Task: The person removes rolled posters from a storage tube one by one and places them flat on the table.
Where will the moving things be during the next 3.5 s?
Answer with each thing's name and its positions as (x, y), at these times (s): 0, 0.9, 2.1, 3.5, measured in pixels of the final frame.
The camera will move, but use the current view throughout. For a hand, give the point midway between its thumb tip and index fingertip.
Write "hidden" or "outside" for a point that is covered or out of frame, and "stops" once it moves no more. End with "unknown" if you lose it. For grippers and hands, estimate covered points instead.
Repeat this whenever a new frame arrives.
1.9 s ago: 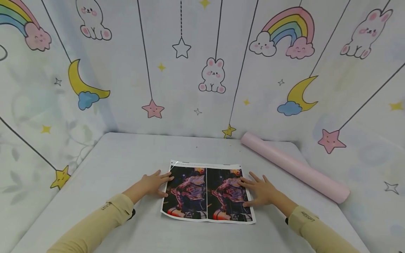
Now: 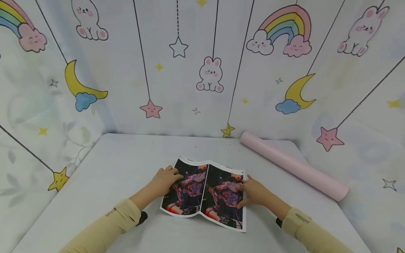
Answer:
glossy poster with two dark pictures: (204, 193) (206, 182) (209, 189) (207, 185)
left hand: (178, 184) (195, 207) (191, 215) (189, 213)
right hand: (238, 199) (225, 216) (222, 176) (220, 167)

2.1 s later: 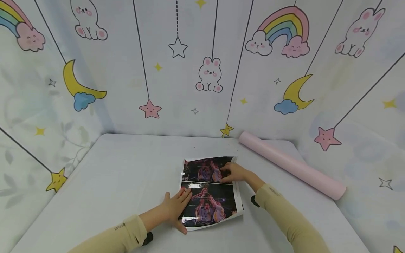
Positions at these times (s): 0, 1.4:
right hand: (221, 176) (220, 166)

